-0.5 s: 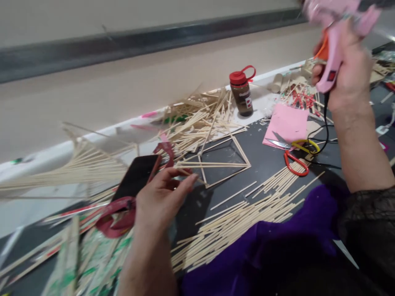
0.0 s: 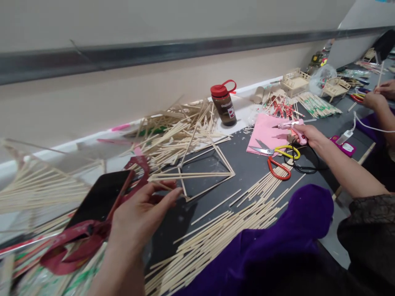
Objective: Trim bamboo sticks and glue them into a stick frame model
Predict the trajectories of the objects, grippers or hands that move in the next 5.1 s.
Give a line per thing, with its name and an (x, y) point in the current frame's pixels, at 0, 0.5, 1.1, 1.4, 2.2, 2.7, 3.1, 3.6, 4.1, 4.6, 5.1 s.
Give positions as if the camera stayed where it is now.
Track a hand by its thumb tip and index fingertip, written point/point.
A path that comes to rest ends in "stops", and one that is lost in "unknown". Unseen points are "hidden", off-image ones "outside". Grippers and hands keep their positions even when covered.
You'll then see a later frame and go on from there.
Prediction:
left hand: (186, 187)/(177, 189) (183, 189)/(179, 191) (182, 192)/(182, 190) (181, 192)/(182, 190) (185, 191)/(186, 188) (180, 191)/(183, 188) (174, 192)/(175, 189) (174, 193)/(176, 188) (175, 192)/(176, 188) (180, 198)/(178, 191) (182, 201)/(184, 199)
right hand: (290, 125)/(293, 130) (287, 130)/(299, 130) (222, 165)/(208, 163) (210, 161)/(213, 167) unknown

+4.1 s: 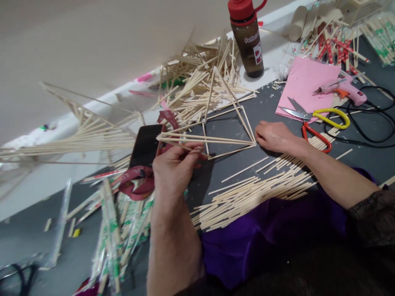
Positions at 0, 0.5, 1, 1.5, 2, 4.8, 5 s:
left hand: (201, 149)/(202, 145) (206, 155)/(205, 148) (210, 158)/(211, 156) (211, 157)/(213, 156) (211, 158)/(214, 157) (281, 219)/(272, 145) (256, 195)/(279, 189)
right hand: (259, 136)/(258, 138) (277, 100)/(279, 110) (271, 107)/(273, 114) (268, 111)/(270, 117) (267, 114)/(268, 119) (267, 225)/(279, 223) (243, 104)/(252, 105)

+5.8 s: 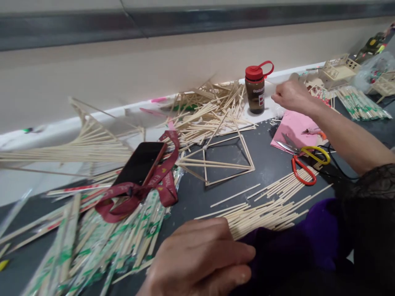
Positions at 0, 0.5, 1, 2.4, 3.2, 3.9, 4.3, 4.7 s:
right hand: (275, 100)/(277, 102) (271, 142)/(266, 140) (229, 220)/(202, 214) (299, 194)/(296, 197) (291, 193)/(290, 195) (296, 189)/(295, 190) stops

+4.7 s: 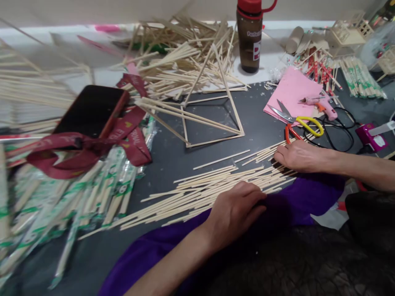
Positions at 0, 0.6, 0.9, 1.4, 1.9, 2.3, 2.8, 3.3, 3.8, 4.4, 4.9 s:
single bamboo stick: hidden (231, 177) (202, 176) (200, 168) (173, 175) (217, 186) (228, 202) (229, 206) (228, 205) (216, 182) (212, 187)
purple cloth: (241, 224) (241, 224) (241, 224) (241, 224) (241, 224) (232, 227) (235, 234) (233, 242) (236, 230) (235, 221) (239, 225)
pile of trimmed bamboo sticks: (213, 188) (213, 188) (213, 188) (213, 188) (213, 188) (213, 188) (213, 188) (222, 175) (243, 156) stops
left hand: (264, 206)/(266, 199) (246, 183)/(245, 190) (232, 177)/(230, 191) (222, 166)/(225, 167) (193, 171)/(205, 174) (228, 185)/(232, 195) (241, 209)/(248, 216) (241, 212)/(249, 221) (236, 205)/(244, 212) (228, 180)/(236, 186) (228, 184)/(236, 191)
right hand: (284, 155)/(283, 158) (239, 176)/(239, 180) (207, 176)/(205, 182) (223, 148)/(219, 152) (255, 154)/(240, 144) (282, 206)/(278, 203) (271, 192)/(262, 188) (267, 165)/(265, 164) (282, 203)/(281, 197) (276, 172)/(280, 171) (216, 121)/(206, 147)

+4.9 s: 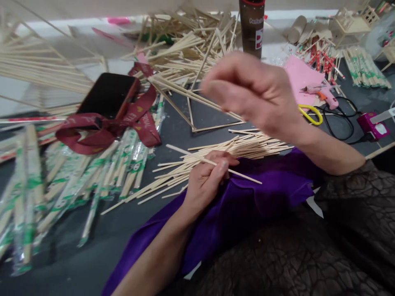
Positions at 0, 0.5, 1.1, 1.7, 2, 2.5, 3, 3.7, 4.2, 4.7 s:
single bamboo stick: (214, 164) (92, 120) (168, 160) (93, 239) (97, 262) outside hidden (116, 108) (143, 58) (161, 77)
purple cloth: (241, 201) (241, 201) (250, 198) (251, 197) (249, 196) (242, 198) (246, 194) stops
left hand: (229, 160)/(237, 170) (137, 107)/(179, 130) (202, 155)/(215, 161) (159, 215)/(188, 204) (142, 240)/(178, 216) (92, 260)/(150, 237) unknown
right hand: (214, 71)/(207, 106) (194, 101)/(207, 115) (297, 195)/(297, 195) (291, 205)/(287, 200) (262, 227)/(265, 224) (265, 239)/(268, 229) unknown

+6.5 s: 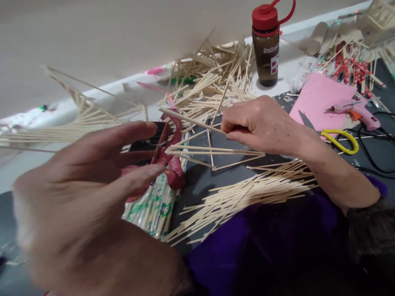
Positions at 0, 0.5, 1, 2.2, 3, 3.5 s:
single bamboo stick: (211, 128) (210, 136) (206, 140) (207, 148) stops
right hand: (229, 129)/(229, 138) (228, 134)/(226, 142) (229, 137)/(228, 145) (230, 147)/(226, 153) (232, 149)/(224, 154) (235, 146)/(230, 154)

